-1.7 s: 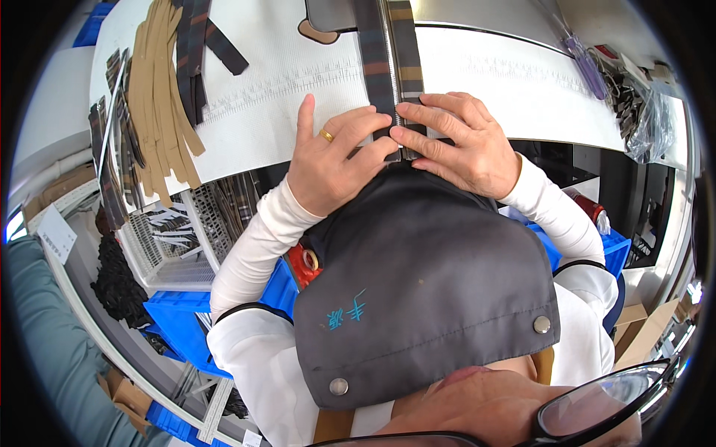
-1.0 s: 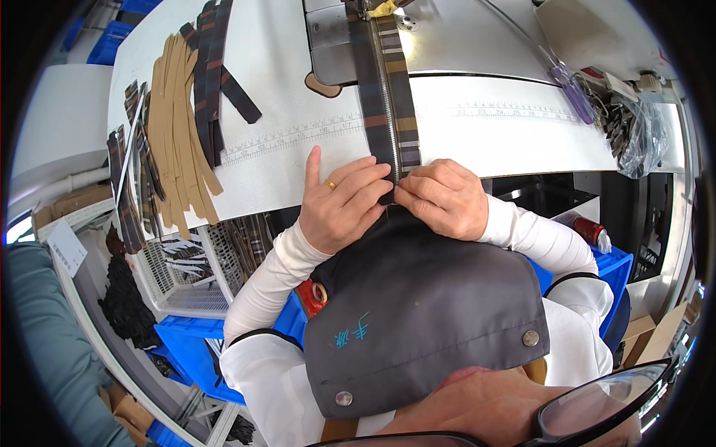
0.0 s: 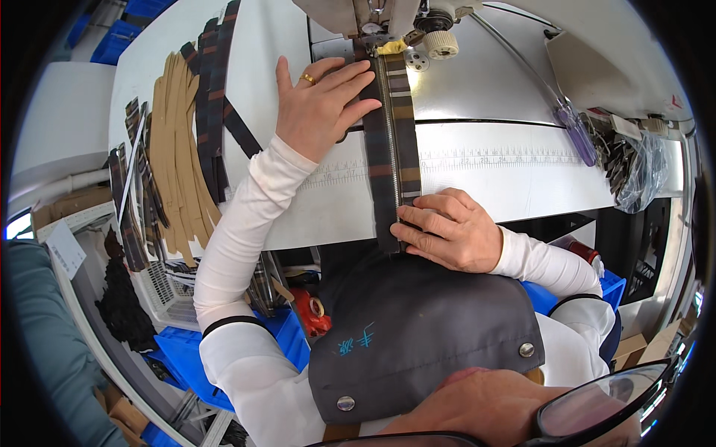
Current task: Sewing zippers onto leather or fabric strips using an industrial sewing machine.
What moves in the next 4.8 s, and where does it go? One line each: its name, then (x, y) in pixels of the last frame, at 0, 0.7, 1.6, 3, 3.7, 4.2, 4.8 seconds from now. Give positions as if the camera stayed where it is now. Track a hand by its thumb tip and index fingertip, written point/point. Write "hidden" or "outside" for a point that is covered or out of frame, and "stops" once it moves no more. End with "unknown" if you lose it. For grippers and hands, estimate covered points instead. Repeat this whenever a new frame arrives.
dark plaid zipper panel: (390, 141) (392, 142) (392, 137) (389, 109) (387, 92) (386, 81) (386, 71)
right hand: (414, 246)/(400, 227) (425, 240)/(402, 223) (425, 238)/(401, 219) (430, 207)/(401, 191) (425, 183)/(399, 160) (421, 158)/(397, 137) (417, 131)/(393, 111)

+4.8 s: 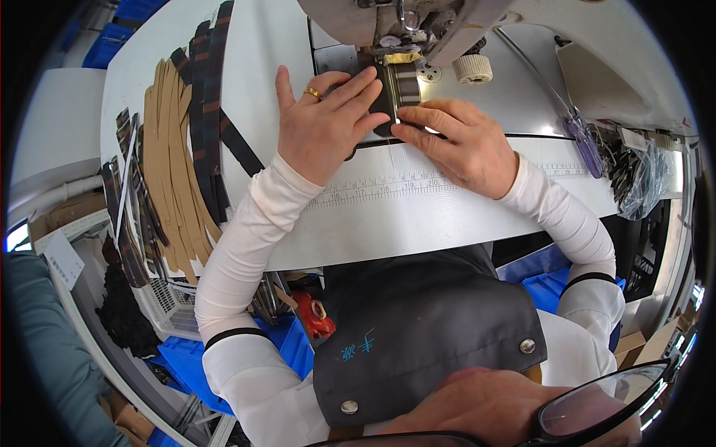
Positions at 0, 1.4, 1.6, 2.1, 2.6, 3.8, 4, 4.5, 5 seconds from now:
dark plaid zipper panel: (394, 80) (349, 50) (355, 50) (369, 53) hidden hidden (176, 145) (123, 226) (121, 223)
left hand: (373, 116)/(376, 84) (364, 103)/(372, 80) (366, 104)/(371, 85) (365, 99)/(371, 73) (305, 48)/(309, 46) (156, 143)/(157, 121) (155, 156)/(155, 135) (102, 233)/(106, 224) (132, 171)/(126, 163)
right hand: (426, 146)/(402, 125) (416, 99)/(398, 80) (417, 99)/(401, 82) (419, 87)/(412, 77) (459, 103)/(447, 88) (431, 54)/(420, 61) (428, 39)/(422, 40) (430, 51)/(416, 43) (432, 53)/(416, 46)

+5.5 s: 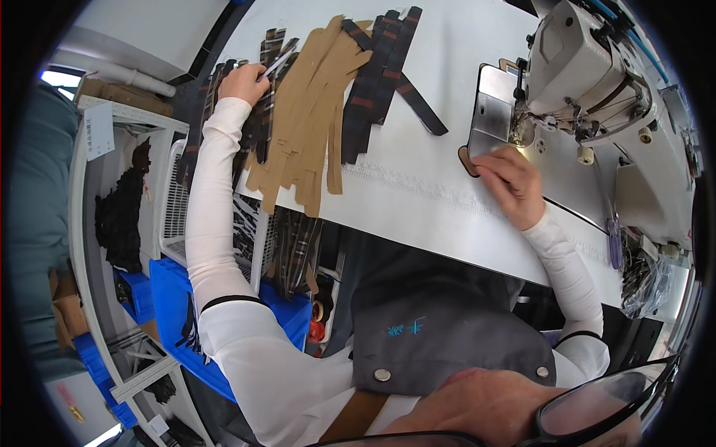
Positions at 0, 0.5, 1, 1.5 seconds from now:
left hand: (264, 77)/(263, 69) (343, 88)/(330, 86) (340, 76)/(330, 74) (460, 158)/(450, 140)
right hand: (487, 167)/(480, 155) (377, 129)/(369, 105) (398, 119)/(390, 105) (464, 177)/(450, 178)

